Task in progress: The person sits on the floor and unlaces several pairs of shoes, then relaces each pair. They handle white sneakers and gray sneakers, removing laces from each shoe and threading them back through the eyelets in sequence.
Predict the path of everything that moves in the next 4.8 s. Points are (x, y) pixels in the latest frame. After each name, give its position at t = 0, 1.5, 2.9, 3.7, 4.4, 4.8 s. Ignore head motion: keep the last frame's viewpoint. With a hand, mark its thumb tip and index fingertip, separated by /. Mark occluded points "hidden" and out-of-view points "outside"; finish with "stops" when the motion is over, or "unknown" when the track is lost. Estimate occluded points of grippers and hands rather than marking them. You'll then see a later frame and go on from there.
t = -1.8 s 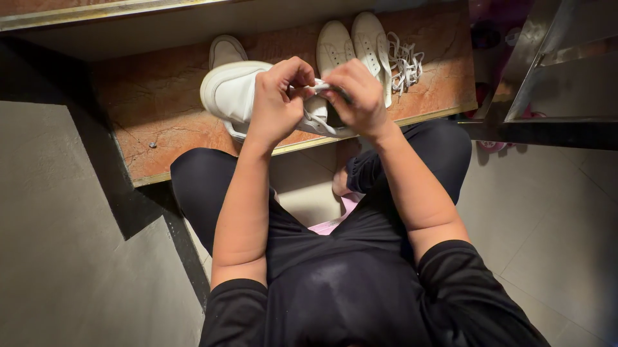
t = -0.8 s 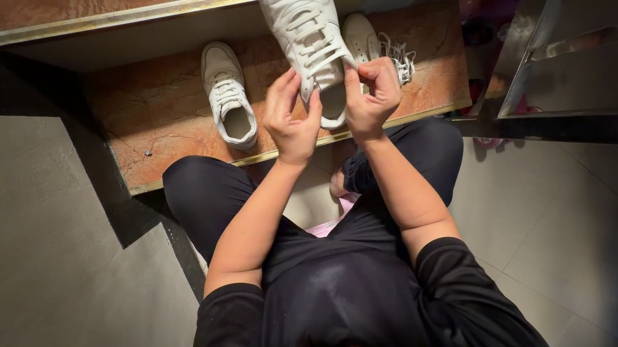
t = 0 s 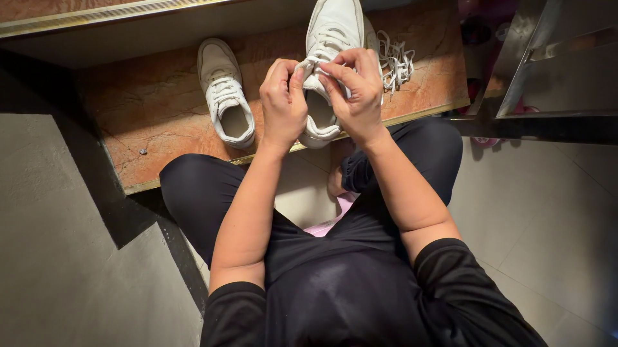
white leather sneaker: (328, 66) (325, 96) (326, 88) (319, 77) (324, 59) (332, 83)
left hand: (299, 68)/(299, 73) (315, 82)/(313, 88) (317, 82)/(313, 87) (311, 81)/(308, 85) (311, 88)/(310, 83) (308, 79)/(306, 83)
right hand: (322, 77)/(323, 64) (332, 91)/(334, 90) (326, 83)/(332, 83) (320, 91)/(327, 80) (331, 90)/(339, 79) (327, 82)/(330, 78)

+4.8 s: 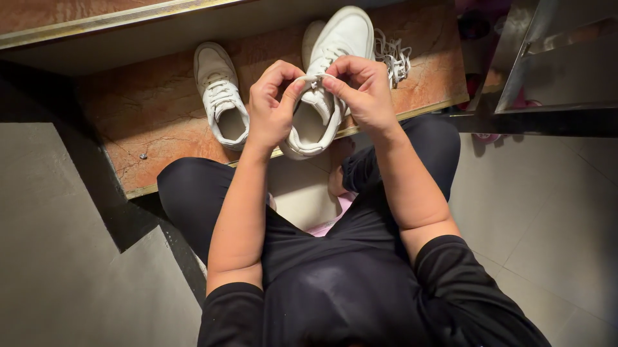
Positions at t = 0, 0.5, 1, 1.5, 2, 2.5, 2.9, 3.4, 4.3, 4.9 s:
white leather sneaker: (328, 82) (328, 91) (325, 85) (310, 73) (317, 97) (300, 63) (261, 34) (261, 57) outside outside
white leather sneaker: (221, 95) (221, 95) (221, 95) (221, 95) (221, 95) (221, 95) (221, 95) (217, 84) outside outside
left hand: (304, 79)/(302, 82) (308, 81)/(309, 77) (303, 77)/(304, 78) (302, 79)/(300, 79) (302, 83)/(302, 84) (282, 67)/(280, 69) (243, 52)/(237, 47) (247, 118)/(225, 102) (195, 48)/outside outside
right hand: (323, 81)/(326, 78) (316, 81)/(322, 77) (322, 87)/(320, 79) (308, 88)/(313, 81) (320, 95)/(326, 94) (302, 92)/(309, 82) (268, 117)/(282, 110) (267, 130)/(277, 123) (219, 44)/(234, 31) outside

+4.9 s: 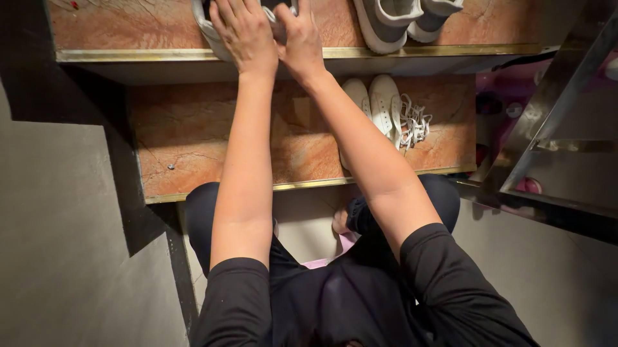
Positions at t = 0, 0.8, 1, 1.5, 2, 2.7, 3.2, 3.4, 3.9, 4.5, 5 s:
white leather sneaker: (282, 12) (288, 53) stops
white leather sneaker: (214, 21) (236, 59) stops
gray knit sneaker: (384, 21) (354, 58) (348, 64) (293, 144) (281, 145) (291, 147) stops
gray knit sneaker: (432, 17) (396, 49) (387, 57) (331, 147) (326, 152) (338, 142) (315, 130) (319, 131) (324, 130) (315, 130) (334, 141)
white shoelace: hidden hidden hidden (326, 136) (323, 143) (351, 130) (360, 139) (368, 141) (354, 141) (341, 132) (346, 146)
left hand: (259, 16)/outside (344, 85)/(347, 68) (322, 88)/(311, 70) (288, 158)/(272, 143) (273, 156)/(259, 144) (321, 136)/(340, 121) (298, 128)/(317, 110) (305, 133)/(324, 115) (311, 128)/(319, 122) (307, 138)/(299, 107) (332, 131)/(326, 115)

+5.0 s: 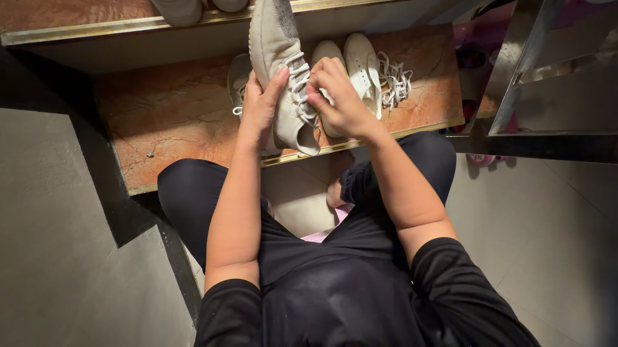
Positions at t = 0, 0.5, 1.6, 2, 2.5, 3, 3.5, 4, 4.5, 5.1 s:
gray knit sneaker: (284, 77) (289, 83) (281, 82) (270, 74) (278, 76) (286, 77) (273, 66) (267, 67) (255, 65) (273, 74)
white shoelace: (300, 85) (315, 89) (316, 85) (286, 72) (294, 84) (312, 92) (309, 89) (301, 89) (298, 81) (304, 91)
left hand: (285, 71)/(282, 61) (279, 72)/(283, 63) (285, 80)/(270, 71) (257, 66)/(281, 58) (270, 72)/(281, 60) (289, 70)/(284, 60) (284, 62)/(256, 47) (279, 80)/(259, 58) (267, 74)/(245, 56) (269, 74)/(265, 52)
right hand: (310, 96)/(314, 92) (375, 50)/(383, 71) (376, 42)/(376, 44) (329, 74)/(330, 71) (313, 91)/(318, 94) (312, 109)/(343, 103) (333, 76)/(358, 85) (321, 85)/(319, 86) (372, 65)/(371, 71) (330, 74)/(332, 85)

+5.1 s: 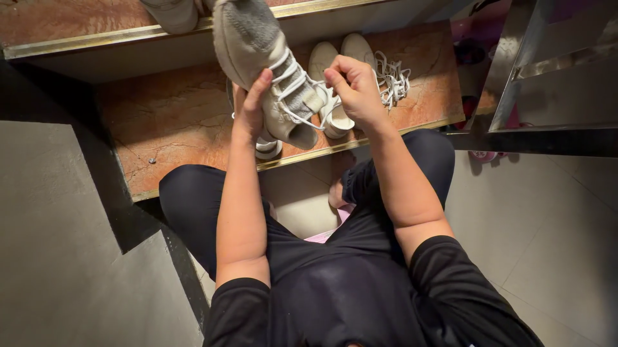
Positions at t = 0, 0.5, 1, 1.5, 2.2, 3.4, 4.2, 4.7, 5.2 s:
gray knit sneaker: (267, 75) (275, 76) (264, 74) (274, 78) (267, 77) (268, 79) (249, 77) (264, 79) (274, 71)
white shoelace: (299, 91) (301, 102) (288, 88) (301, 88) (300, 82) (286, 80) (274, 81) (281, 83) (300, 90)
left hand: (263, 75)/(259, 53) (288, 85)/(257, 64) (266, 76)/(260, 55) (276, 75)/(272, 60) (269, 75)/(269, 63) (263, 70)/(279, 69) (234, 68)/(263, 59) (259, 76)/(275, 66) (285, 71)/(252, 55)
right hand: (324, 73)/(327, 84) (356, 74)/(358, 89) (309, 97)/(303, 86) (337, 59)/(344, 57) (385, 31)/(384, 38) (314, 79)/(315, 66) (327, 81)/(322, 73) (295, 92)/(302, 89) (316, 106)/(326, 96)

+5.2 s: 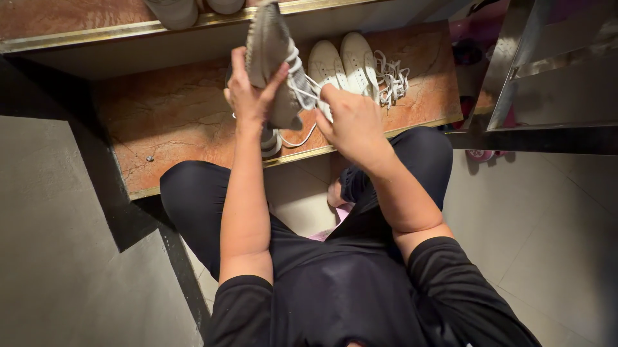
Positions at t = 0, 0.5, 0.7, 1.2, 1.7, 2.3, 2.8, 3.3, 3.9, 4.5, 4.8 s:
gray knit sneaker: (276, 69) (275, 71) (243, 61) (275, 73) (270, 76) (279, 78) (285, 83) (284, 83) (286, 87) (275, 84) (280, 86)
white shoelace: (303, 89) (301, 90) (298, 71) (302, 89) (303, 90) (298, 90) (299, 83) (295, 81) (307, 85) (307, 77) (300, 88)
left hand: (287, 70)/(255, 53) (284, 75)/(250, 46) (252, 59)/(225, 43) (284, 87)/(264, 58) (278, 84)/(269, 63) (283, 81)/(278, 64) (286, 79)/(286, 67) (288, 77)/(288, 67) (288, 77)/(288, 68) (276, 75)/(277, 70) (276, 76)/(280, 68)
right hand: (318, 105)/(328, 95) (313, 77)/(320, 79) (381, 66)/(376, 77) (308, 82)/(312, 77) (350, 62)/(351, 72) (301, 87)/(302, 83) (308, 95)/(300, 81) (301, 96)/(296, 80) (324, 73)/(324, 67) (362, 40)/(368, 43) (317, 86)/(311, 75)

